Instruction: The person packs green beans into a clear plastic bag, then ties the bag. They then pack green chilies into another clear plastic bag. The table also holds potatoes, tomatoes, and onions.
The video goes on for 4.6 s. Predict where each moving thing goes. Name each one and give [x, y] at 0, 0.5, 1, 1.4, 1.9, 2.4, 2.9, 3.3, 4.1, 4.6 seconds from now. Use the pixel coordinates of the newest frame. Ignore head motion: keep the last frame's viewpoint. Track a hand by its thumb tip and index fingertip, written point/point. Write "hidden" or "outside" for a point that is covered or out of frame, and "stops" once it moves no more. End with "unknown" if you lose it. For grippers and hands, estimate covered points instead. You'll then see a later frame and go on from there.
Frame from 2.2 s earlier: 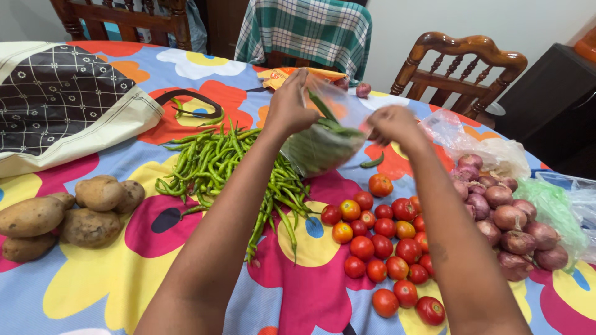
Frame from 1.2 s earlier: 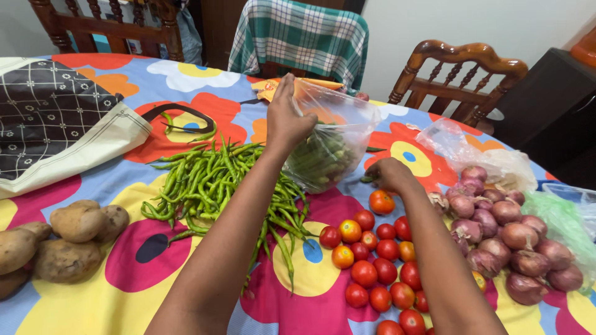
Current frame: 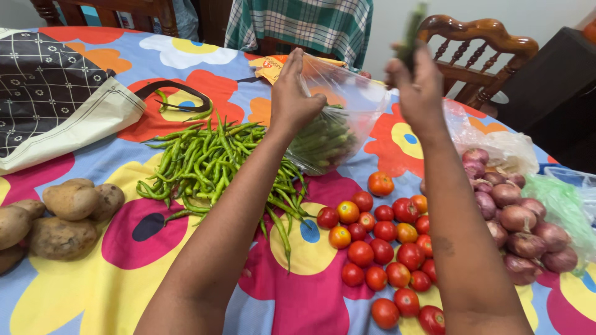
clear plastic bag of green beans: [328, 126] [330, 130] [343, 162] [345, 163] [355, 156] [358, 167] [354, 170] [357, 162] [348, 164] [343, 167]
left hand: [319, 94]/[296, 48] [323, 98]/[304, 51] [338, 116]/[337, 80] [327, 136]/[326, 131] [332, 115]/[321, 114] [350, 149]/[335, 139] [341, 178]/[314, 177] [351, 129]/[354, 107] [358, 132]/[354, 120] [347, 125]/[351, 112]
right hand: [393, 65]/[394, 57] [368, 127]/[367, 117] [398, 141]/[394, 138] [411, 138]/[408, 137] [414, 119]/[412, 120] [413, 131]/[422, 128] [392, 152]/[397, 150] [400, 133]/[405, 137] [378, 111]/[375, 114] [364, 112]/[360, 119]

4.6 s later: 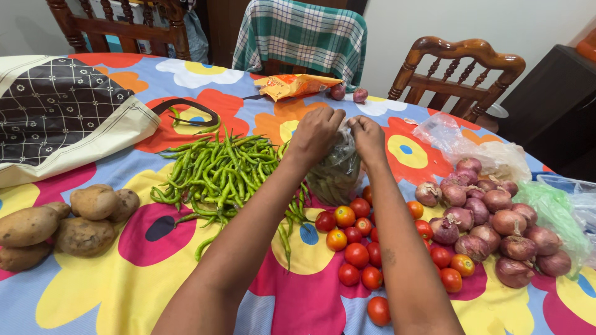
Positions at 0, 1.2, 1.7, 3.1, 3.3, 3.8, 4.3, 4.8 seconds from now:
clear plastic bag of green beans: [335, 169] [324, 170] [326, 171] [324, 174] [325, 169] [333, 174] [346, 174] [338, 180]
left hand: [336, 131]/[339, 119] [330, 125]/[333, 132] [333, 127]/[337, 134] [312, 134]/[307, 136] [333, 141]/[328, 131] [347, 137]/[340, 131] [352, 132]/[350, 124] [352, 140]/[348, 134]
right hand: [353, 119]/[349, 126] [337, 140]/[339, 124] [337, 141]/[345, 128] [350, 150]/[351, 151] [349, 126]/[353, 128] [352, 123]/[355, 125] [357, 119]/[357, 127] [357, 149]/[363, 134]

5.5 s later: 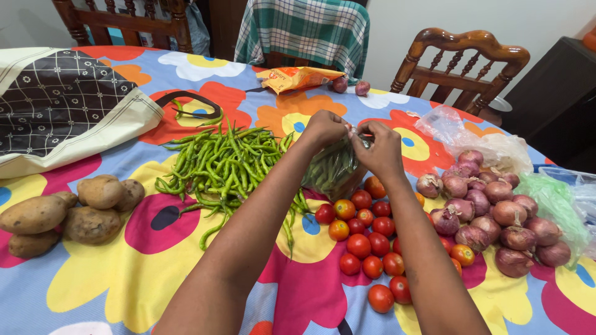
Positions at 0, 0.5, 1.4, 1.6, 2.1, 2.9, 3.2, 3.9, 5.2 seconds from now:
clear plastic bag of green beans: [335, 168] [332, 172] [348, 151] [353, 144] [405, 98] [445, 101] [306, 189] stops
clear plastic bag for chilies: [441, 126] [441, 126] [441, 126] [441, 126] [441, 126] [441, 126] [441, 126] [441, 126] [275, 132]
left hand: [349, 130]/[347, 131] [348, 129]/[346, 117] [341, 156]/[318, 137] [340, 142]/[325, 132] [380, 131]/[376, 106] [400, 145]/[402, 120] [424, 156]/[427, 129] [440, 177]/[443, 149] [287, 116]/[282, 106]
right hand: [354, 136]/[358, 132] [357, 135]/[361, 135] [340, 161]/[371, 130] [344, 154]/[374, 129] [388, 119]/[420, 113] [405, 146]/[421, 128] [438, 155]/[443, 138] [455, 153]/[462, 152] [306, 171]/[320, 118]

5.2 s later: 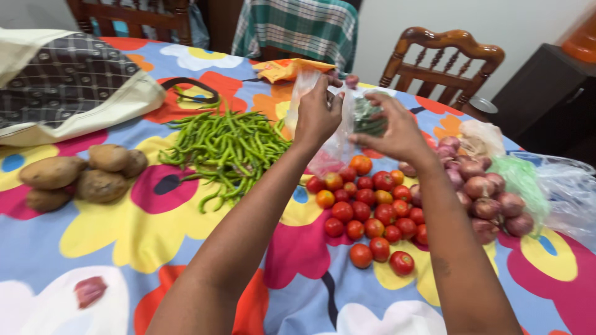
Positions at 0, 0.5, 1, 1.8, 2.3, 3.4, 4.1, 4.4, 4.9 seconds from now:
clear plastic bag for chilies: [322, 116] [307, 121] [268, 107] [225, 115] [205, 106] [203, 116] [224, 119] [233, 115] [252, 119]
bunch of green chilies: [226, 149] [226, 149] [226, 149] [226, 149] [226, 149] [274, 155] [281, 139] [276, 156] [280, 153]
left hand: [340, 95]/[337, 86] [295, 121]/[292, 81] [225, 96]/[235, 74] [211, 121]/[236, 99] [204, 131]/[216, 101] [230, 142]/[220, 99] [244, 143]/[238, 101] [261, 157]/[267, 117] [269, 158]/[270, 122]
right hand: [353, 140]/[368, 98] [329, 106]/[327, 105] [304, 120]/[309, 103] [274, 136]/[253, 120] [269, 140]/[258, 125] [276, 163]/[292, 139] [298, 137]/[296, 118] [276, 164]/[270, 152] [283, 118]/[276, 120]

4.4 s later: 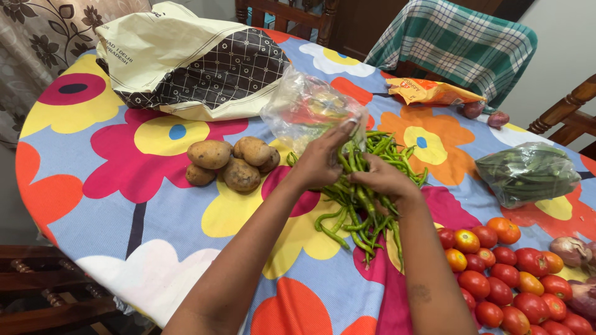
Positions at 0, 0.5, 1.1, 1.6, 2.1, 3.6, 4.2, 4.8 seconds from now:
clear plastic bag for chilies: [313, 112] [333, 119] [330, 121] [337, 96] [335, 118] [330, 129] [329, 129] [307, 123]
bunch of green chilies: [365, 177] [359, 165] [362, 186] [362, 186] [362, 186] [382, 188] [420, 182] [364, 172]
left hand: [336, 165]/[354, 121] [345, 169]/[355, 128] [334, 147]/[314, 98] [339, 94]/[312, 48] [330, 131]/[314, 76] [330, 149]/[318, 99] [331, 155]/[332, 100] [332, 160]/[344, 105]
right hand: [351, 177]/[345, 160] [364, 121]/[356, 121] [359, 139]/[347, 129] [377, 105]/[370, 102] [383, 147]/[391, 129] [380, 194]/[393, 171] [417, 177]/[417, 154] [353, 167]/[344, 161]

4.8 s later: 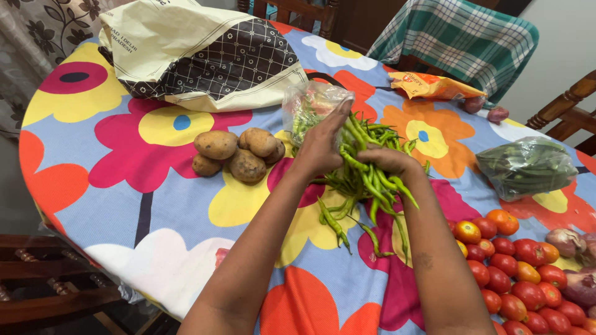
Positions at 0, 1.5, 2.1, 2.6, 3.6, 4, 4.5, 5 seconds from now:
clear plastic bag for chilies: [315, 114] [330, 114] [334, 113] [334, 119] [331, 133] stops
bunch of green chilies: [368, 163] [354, 150] [353, 180] [353, 180] [390, 161] [394, 160] [394, 162] [391, 158]
left hand: [337, 150]/[352, 97] [332, 129]/[319, 77] [347, 137]/[357, 87] [331, 122]/[323, 71] [340, 155]/[322, 113] [347, 159]/[335, 113] stops
right hand: [357, 158]/[348, 152] [359, 119]/[350, 112] [348, 146]/[343, 127] [369, 138]/[371, 127] [379, 207]/[369, 192] [383, 200]/[382, 192] [395, 210]/[403, 213] [388, 184]/[408, 169]

